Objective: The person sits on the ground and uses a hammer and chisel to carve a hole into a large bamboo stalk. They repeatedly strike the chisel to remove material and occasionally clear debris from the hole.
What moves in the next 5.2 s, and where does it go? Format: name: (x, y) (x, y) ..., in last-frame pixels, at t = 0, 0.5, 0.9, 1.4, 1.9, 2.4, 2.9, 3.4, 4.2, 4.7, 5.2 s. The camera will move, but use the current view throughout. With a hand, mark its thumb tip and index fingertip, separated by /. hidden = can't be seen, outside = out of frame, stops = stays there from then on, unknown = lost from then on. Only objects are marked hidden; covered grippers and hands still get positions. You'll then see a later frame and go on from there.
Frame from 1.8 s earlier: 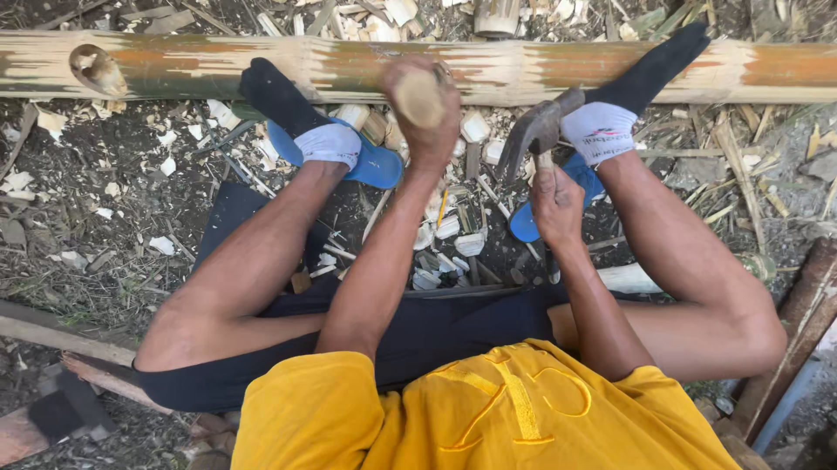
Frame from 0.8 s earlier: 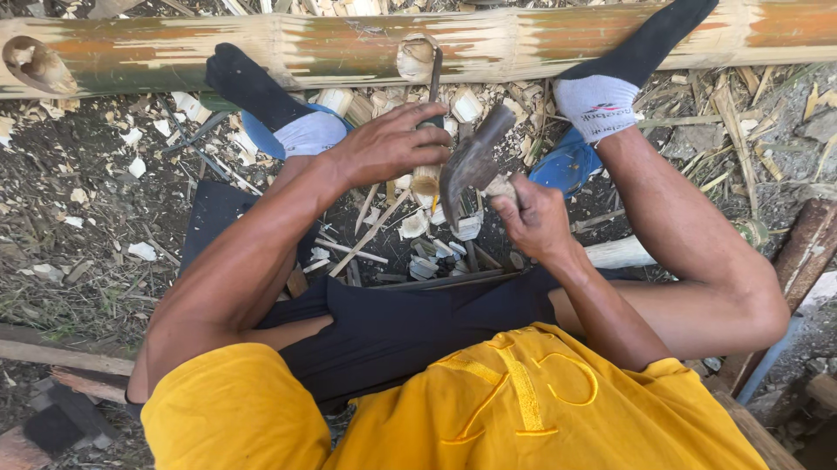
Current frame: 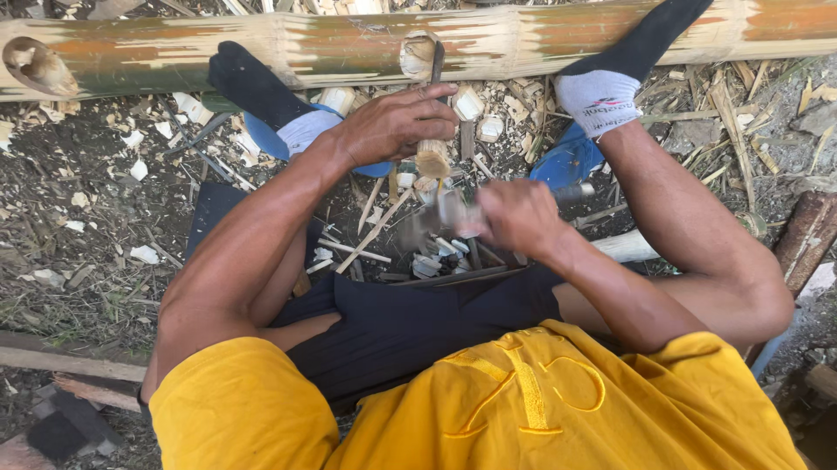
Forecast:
claw hammer: (473, 217) (465, 174) (467, 164) (458, 168) (476, 192) (472, 213) (465, 236) (462, 206) (460, 174) (486, 192) (477, 183)
wooden-handled chisel: (433, 117) (433, 111) (428, 102) (411, 98) (420, 107) (424, 105) (420, 97) (419, 91) (420, 103) (433, 101) (428, 104)
left hand: (418, 144)/(450, 138) (423, 123)/(455, 113) (409, 124)/(437, 113) (392, 111)/(436, 98) (399, 126)/(431, 117) (406, 131)/(433, 111) (411, 122)/(437, 95) (405, 106)/(437, 83) (430, 122)/(437, 120) (431, 122)/(456, 119) (427, 112)/(460, 116)
right hand: (453, 225)/(489, 205) (449, 196)/(482, 184) (452, 189)/(482, 177) (446, 183)/(472, 176) (468, 205)/(502, 202) (461, 227)/(499, 216) (442, 216)/(476, 191) (444, 192)/(471, 173) (454, 185)/(475, 179) (478, 205)/(501, 203) (467, 197)/(496, 193)

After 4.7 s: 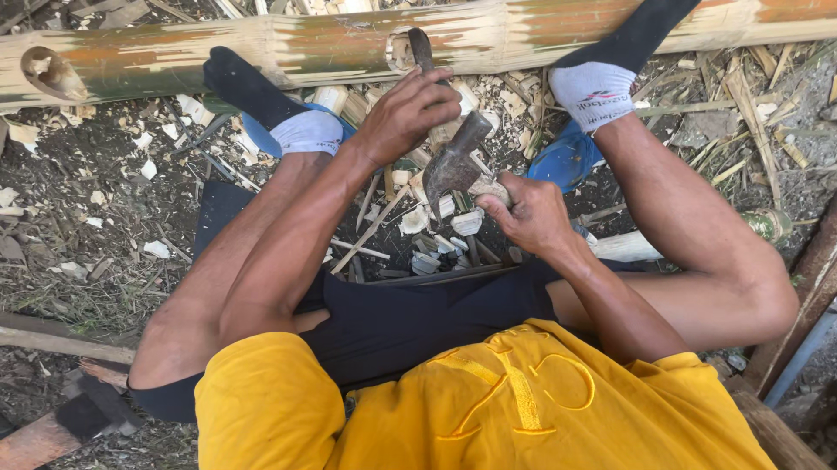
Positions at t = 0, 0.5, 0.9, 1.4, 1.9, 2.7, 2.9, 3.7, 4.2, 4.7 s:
claw hammer: (487, 187) (478, 178) (462, 193) (460, 239) (455, 146) (492, 184) (502, 183) (473, 189) (469, 226) (449, 153)
wooden-handled chisel: (433, 94) (429, 96) (415, 91) (414, 83) (414, 69) (421, 103) (424, 117) (427, 92) (420, 96) (407, 71)
left hand: (432, 115)/(457, 112) (428, 104)/(461, 108) (404, 98)/(438, 102) (414, 105)/(432, 79) (427, 87)/(438, 57) (407, 120)/(439, 118) (444, 151)/(462, 142) (440, 122)/(461, 116) (428, 104)/(454, 111) (419, 87)/(443, 75)
right hand: (478, 200)/(503, 198) (467, 192)/(498, 188) (451, 208)/(482, 197) (442, 239)/(473, 207) (438, 172)/(467, 155) (481, 191)/(501, 195) (492, 195)/(512, 198) (460, 199)/(485, 191) (447, 239)/(481, 216) (445, 177)/(474, 168)

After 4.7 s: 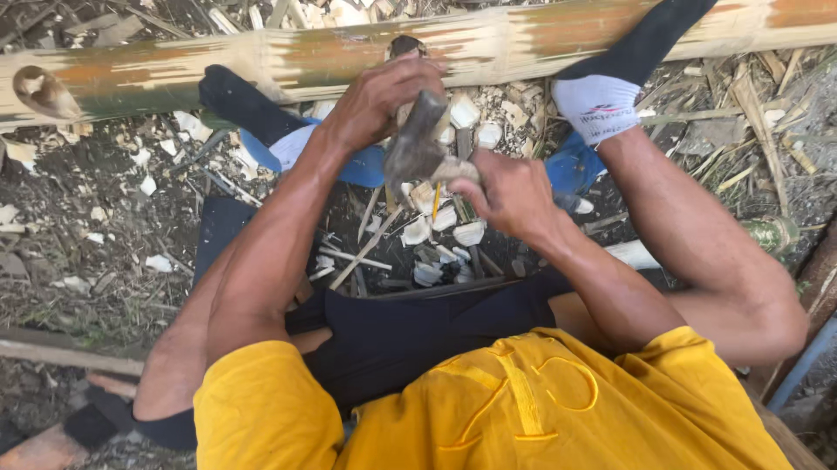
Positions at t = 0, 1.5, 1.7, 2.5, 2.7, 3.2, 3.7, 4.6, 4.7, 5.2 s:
claw hammer: (455, 170) (460, 47) (510, 54) (502, 79) (521, 76) (452, 42) (458, 28) (544, 124) (533, 131) (509, 163)
wooden-handled chisel: (411, 85) (411, 5) outside (409, 101) (396, 64) (387, 23) (398, 64) (416, 127) (418, 130) (422, 119)
left hand: (423, 100)/(448, 90) (432, 44)/(419, 2) (436, 34)/outside (435, 116)/(421, 93) (406, 82)/(413, 42) (415, 37)/outside (418, 23)/outside (432, 155)/(444, 134) (430, 155)/(442, 139) (431, 132)/(448, 124)
right hand: (451, 195)/(481, 184) (516, 59)/(527, 42) (581, 43)/(551, 44) (501, 85)/(506, 109) (522, 84)/(520, 111) (448, 63)/(486, 62) (445, 44)/(479, 18) (541, 135)/(537, 159) (532, 146)/(529, 165) (510, 178)/(518, 183)

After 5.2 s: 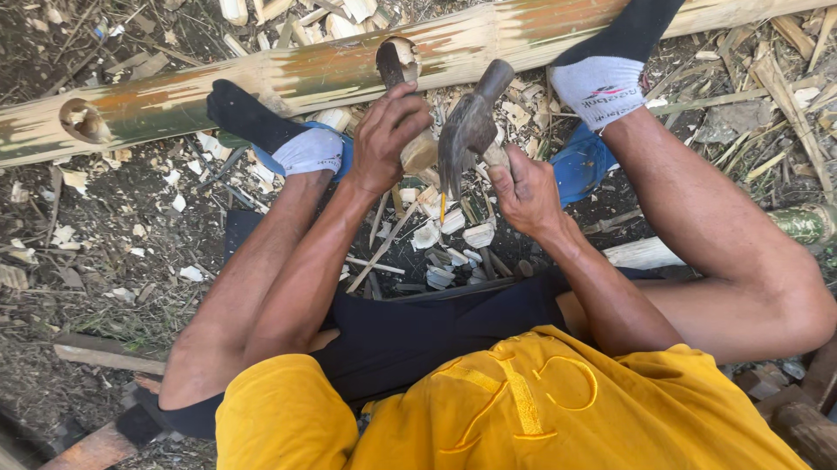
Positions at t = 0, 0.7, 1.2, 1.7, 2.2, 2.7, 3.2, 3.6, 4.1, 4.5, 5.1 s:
claw hammer: (494, 154) (439, 155) (437, 151) (466, 74) (452, 81) (472, 33) (431, 26) (474, 16) (460, 136) (484, 166) (484, 166)
wooden-handled chisel: (405, 115) (392, 71) (399, 88) (405, 100) (410, 111) (371, 19) (407, 54) (379, 33) (354, 45) (335, 98) (391, 131)
pale bamboo chip: hidden hidden hidden hidden hidden hidden hidden hidden hidden (409, 57) (444, 30)
left hand: (416, 128)/(429, 117) (411, 108)/(410, 80) (407, 65)/(414, 32) (413, 17)/(410, 0) (410, 123)/(431, 107) (409, 26)/(397, 1) (420, 79)/(422, 47) (411, 41)/(398, 5) (400, 45)/(378, 16) (355, 83)/(338, 61) (404, 124)/(391, 109)
right hand: (494, 169)/(508, 175) (423, 177)/(457, 164) (427, 169)/(458, 146) (458, 104)/(479, 91) (452, 92)/(466, 99) (471, 61)/(498, 72) (432, 45)/(470, 62) (481, 35)/(487, 26) (460, 141)/(474, 158) (436, 88)/(437, 71) (416, 69)/(415, 55)

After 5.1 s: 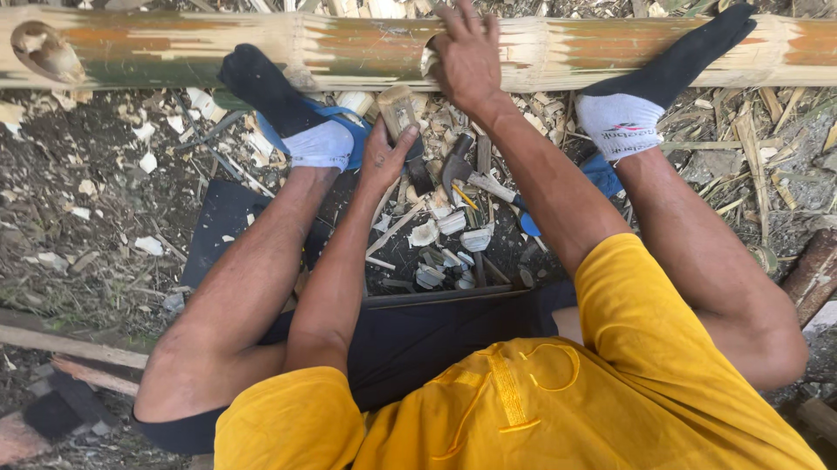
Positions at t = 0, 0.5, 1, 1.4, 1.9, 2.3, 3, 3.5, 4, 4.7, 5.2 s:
claw hammer: (489, 185) (489, 185) (489, 185) (489, 185) (489, 185) (489, 185) (489, 185) (498, 175) (589, 164) outside outside
short bamboo tube: hidden hidden hidden hidden hidden (534, 29) (490, 45) (473, 51) (492, 84) (507, 118) (511, 93)
pale bamboo chip: (481, 41) (527, 23) hidden hidden hidden hidden hidden hidden hidden hidden hidden
left hand: (416, 126)/(401, 107) (420, 128)/(406, 109) (418, 125)/(403, 107) (421, 121)/(406, 101) (374, 102)/(359, 87) (497, 46)/outside (501, 76)/(468, 2) (468, 99)/(456, 35) (536, 106)/(508, 38) (565, 156)/(554, 75) (569, 123)/(560, 26)
right hand: (435, 70)/(437, 56) (493, 35)/(500, 21) (442, 65)/(450, 40) outside unknown

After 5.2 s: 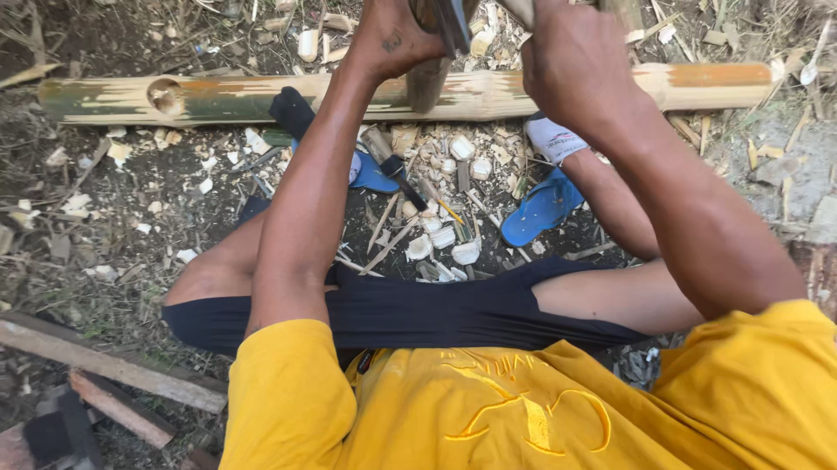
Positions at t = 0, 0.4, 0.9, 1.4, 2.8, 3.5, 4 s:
claw hammer: (661, 14) (798, 16) (495, 132) (487, 160) stops
short bamboo tube: (429, 52) (423, 39) (434, 29) (434, 37) (444, 36) (420, 152) (420, 155)
yellow pencil: (449, 209) (449, 209) (449, 209) (449, 209) hidden (459, 81) (408, 74)
left hand: (457, 48)/outside (454, 20)/outside (464, 46)/(439, 10) (457, 63)/(433, 22) (462, 63)/(429, 12) (434, 218)/(425, 182) (435, 227)/(425, 190)

